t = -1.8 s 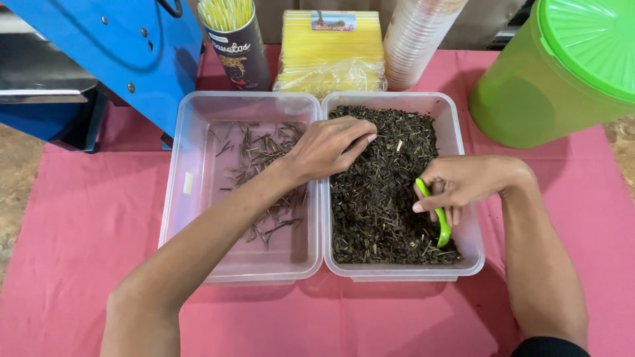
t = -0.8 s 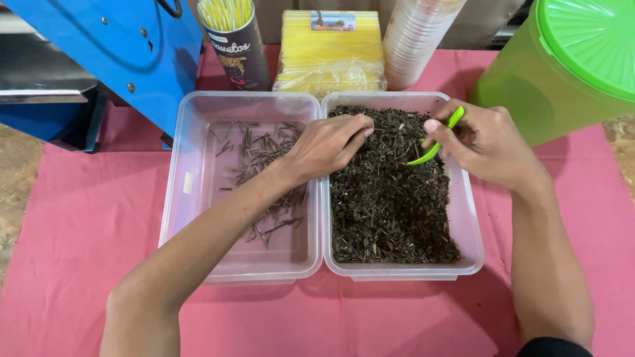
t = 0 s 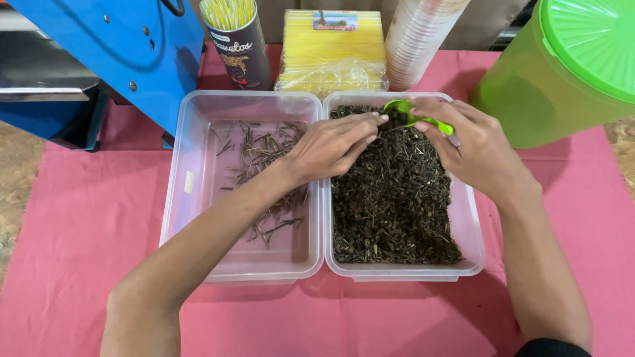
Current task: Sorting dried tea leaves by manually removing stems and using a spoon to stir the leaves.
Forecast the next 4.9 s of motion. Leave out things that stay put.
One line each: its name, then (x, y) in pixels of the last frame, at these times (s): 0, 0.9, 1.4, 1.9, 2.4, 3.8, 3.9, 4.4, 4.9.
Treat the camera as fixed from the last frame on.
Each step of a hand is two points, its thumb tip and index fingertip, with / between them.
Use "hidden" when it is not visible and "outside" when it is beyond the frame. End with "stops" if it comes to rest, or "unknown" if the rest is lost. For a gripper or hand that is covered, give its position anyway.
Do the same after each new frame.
green plastic spoon: (417, 116) (447, 106) stops
left hand: (371, 140)/(379, 130) (375, 142)/(377, 134) (375, 141)/(383, 136) (371, 141)/(377, 136) (370, 142)/(375, 138) (374, 151)/(380, 143) (371, 150)/(373, 142) (369, 141)/(363, 144) (369, 142)/(364, 143)
right hand: (418, 125)/(412, 111) (425, 108)/(434, 78) (392, 136)/(391, 136) (389, 135)/(388, 136) (390, 139)/(387, 141) (386, 143)/(383, 132) (403, 131)/(398, 117) (401, 157)/(394, 143) (403, 126)/(395, 126)

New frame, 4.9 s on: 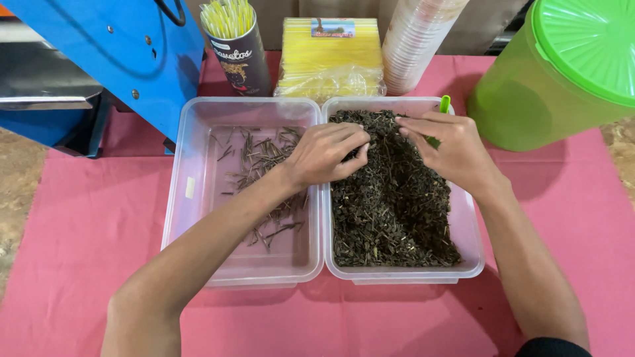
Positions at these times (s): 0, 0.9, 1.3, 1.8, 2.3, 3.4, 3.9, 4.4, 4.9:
left hand: (368, 146)/(364, 147) (367, 145)/(361, 149) (366, 144)/(360, 149) (366, 146)/(361, 150) (369, 152)/(372, 149) (367, 146)/(376, 141) (373, 149)/(380, 143) (368, 146)/(376, 140) (374, 132)/(379, 121)
right hand: (402, 130)/(394, 130) (400, 136)/(389, 133) (415, 127)/(397, 114) (394, 147)/(391, 143) (403, 141)/(404, 134) (395, 135)/(388, 122) (394, 140)/(388, 136) (395, 136)/(388, 133) (397, 126)/(391, 126)

